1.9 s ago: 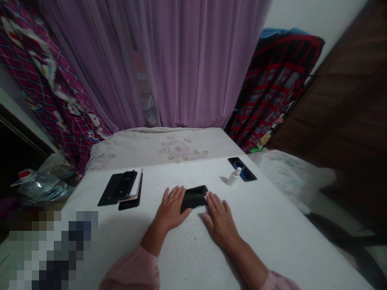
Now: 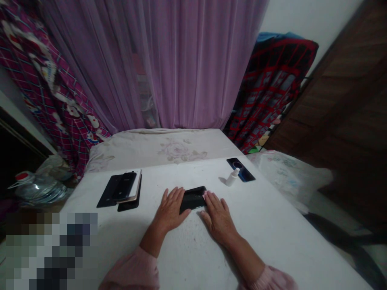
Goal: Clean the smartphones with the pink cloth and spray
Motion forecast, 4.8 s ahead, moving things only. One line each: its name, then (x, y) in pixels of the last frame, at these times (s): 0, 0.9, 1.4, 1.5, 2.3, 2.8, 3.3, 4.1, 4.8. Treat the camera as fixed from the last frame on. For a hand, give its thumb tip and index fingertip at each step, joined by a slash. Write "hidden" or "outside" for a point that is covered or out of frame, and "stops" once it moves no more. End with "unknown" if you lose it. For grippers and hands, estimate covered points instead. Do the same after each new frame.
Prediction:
small pink cloth: (206, 195) (206, 195) (203, 189) (206, 195) (202, 189) (202, 188) (205, 193) (201, 187) (200, 185)
right hand: (203, 212)/(203, 194) (203, 212)/(203, 195) (201, 204)/(201, 188) (203, 212)/(203, 194) (200, 203)/(201, 188) (199, 202)/(200, 188) (202, 209)/(203, 192) (199, 202)/(200, 187) (198, 198)/(199, 184)

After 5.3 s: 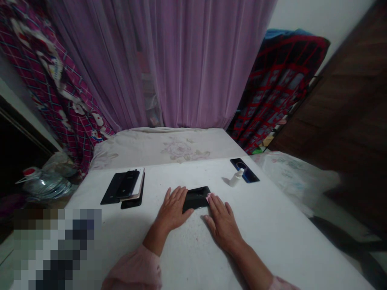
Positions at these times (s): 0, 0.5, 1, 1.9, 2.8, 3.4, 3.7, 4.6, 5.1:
small pink cloth: (209, 197) (202, 185) (208, 197) (209, 198) (209, 197) (200, 187) (198, 191) (191, 189) (202, 187)
right hand: (206, 214)/(207, 196) (200, 197)/(201, 184) (206, 214)/(207, 196) (206, 216)/(207, 197) (206, 216)/(207, 198) (197, 201)/(199, 186) (195, 208)/(196, 192) (189, 204)/(190, 189) (200, 198)/(201, 185)

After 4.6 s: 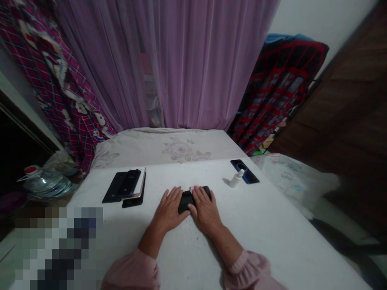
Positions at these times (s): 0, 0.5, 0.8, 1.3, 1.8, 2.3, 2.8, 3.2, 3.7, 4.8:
small pink cloth: (192, 189) (202, 187) (192, 188) (202, 187) (190, 190) (202, 187) (194, 188) (200, 188) (197, 187) (201, 187)
right hand: (189, 204)/(190, 190) (200, 199)/(202, 186) (190, 203)/(190, 189) (202, 198)/(202, 186) (190, 203)/(189, 190) (200, 199)/(201, 187) (194, 202)/(193, 189) (198, 199)/(199, 188) (197, 199)/(197, 187) (202, 199)/(200, 187)

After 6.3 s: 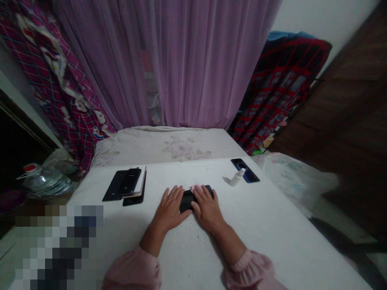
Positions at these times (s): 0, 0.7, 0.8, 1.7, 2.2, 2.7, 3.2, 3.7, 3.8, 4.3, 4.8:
small pink cloth: (193, 188) (203, 187) (200, 187) (206, 187) (190, 189) (207, 187) (189, 190) (205, 188) (205, 187) (189, 190) (203, 188)
right hand: (193, 202)/(192, 189) (203, 198)/(203, 186) (200, 199)/(199, 187) (204, 197)/(204, 186) (189, 203)/(188, 190) (207, 198)/(206, 186) (188, 205)/(187, 191) (206, 199)/(205, 187) (205, 199)/(204, 187) (190, 203)/(188, 190) (203, 199)/(202, 187)

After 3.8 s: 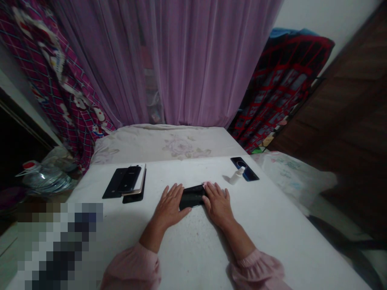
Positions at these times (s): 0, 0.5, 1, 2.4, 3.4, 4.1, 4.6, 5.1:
small pink cloth: (205, 185) (189, 188) (203, 186) (190, 188) (205, 186) (193, 188) (201, 185) (193, 187)
right hand: (205, 197)/(204, 185) (190, 200)/(188, 188) (203, 197)/(202, 185) (190, 202)/(189, 188) (206, 197)/(204, 185) (195, 201)/(192, 189) (203, 197)/(201, 185) (195, 200)/(193, 189)

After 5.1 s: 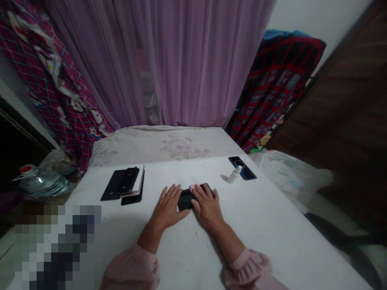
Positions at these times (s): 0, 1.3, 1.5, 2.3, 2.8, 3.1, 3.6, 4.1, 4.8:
small pink cloth: (192, 188) (203, 185) (203, 185) (201, 184) (204, 197) (204, 196) (208, 196) (196, 198) (203, 183)
right hand: (194, 201)/(191, 189) (204, 195)/(202, 184) (202, 195)/(202, 184) (199, 194)/(199, 183) (201, 211)/(201, 196) (199, 209)/(200, 195) (203, 214)/(203, 196) (192, 220)/(192, 200) (200, 197)/(201, 183)

